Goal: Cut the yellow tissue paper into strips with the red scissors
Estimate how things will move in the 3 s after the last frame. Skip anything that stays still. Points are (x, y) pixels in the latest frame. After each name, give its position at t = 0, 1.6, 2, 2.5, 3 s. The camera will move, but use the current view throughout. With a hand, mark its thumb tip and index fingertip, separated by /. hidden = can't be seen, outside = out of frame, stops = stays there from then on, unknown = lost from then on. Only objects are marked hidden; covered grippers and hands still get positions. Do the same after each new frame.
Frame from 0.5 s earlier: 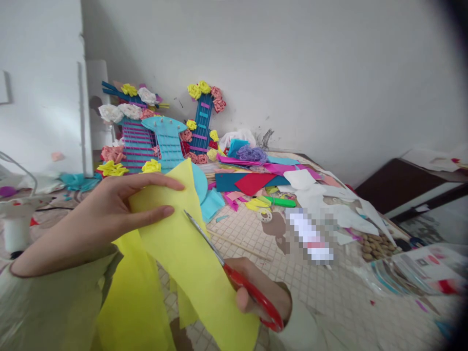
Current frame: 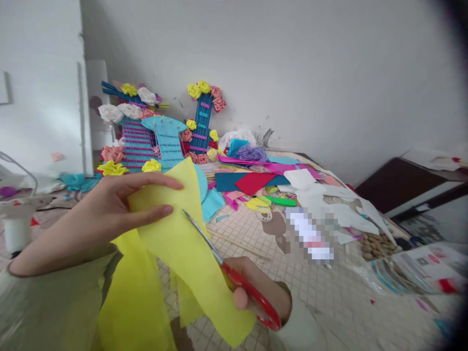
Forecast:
left hand: (173, 208)/(178, 190) (178, 217)/(188, 198) (178, 219)/(186, 199) (175, 219)/(183, 200) (179, 220)/(188, 201)
right hand: (242, 305)/(229, 294) (238, 294)/(230, 296) (238, 302)/(232, 295) stops

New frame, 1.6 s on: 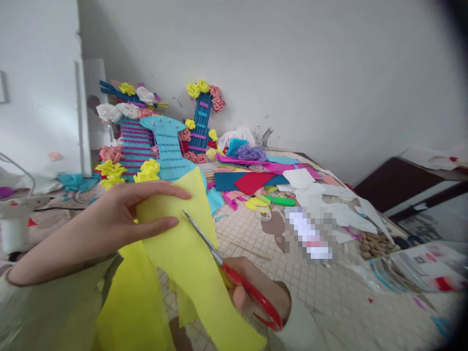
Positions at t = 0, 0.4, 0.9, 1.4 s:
right hand: (238, 295)/(230, 296) (238, 303)/(232, 295) stops

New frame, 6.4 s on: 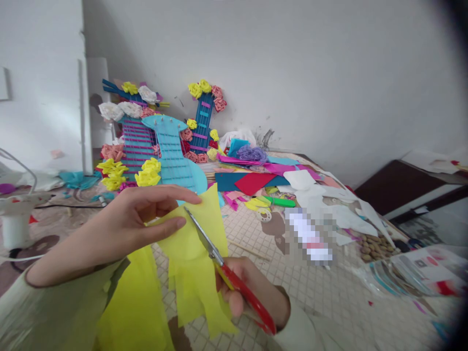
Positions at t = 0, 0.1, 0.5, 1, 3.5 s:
red-handled scissors: (226, 270) (226, 270) (227, 270) (228, 270) (255, 237)
yellow tissue paper sheet: hidden (195, 244) (196, 246) (196, 247) (137, 246)
right hand: (226, 306)/(218, 296) (229, 306)/(218, 297) (232, 308)/(217, 296) (236, 308)/(216, 295) (256, 237)/(261, 236)

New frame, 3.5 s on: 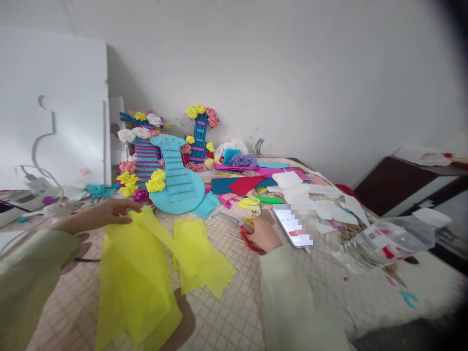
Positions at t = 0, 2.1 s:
red-handled scissors: (245, 229) (259, 236)
yellow tissue paper sheet: (150, 232) (190, 272)
left hand: (140, 214)/(141, 209) (205, 242)/(199, 246)
right hand: (245, 228)/(249, 228) (217, 228)/(217, 235)

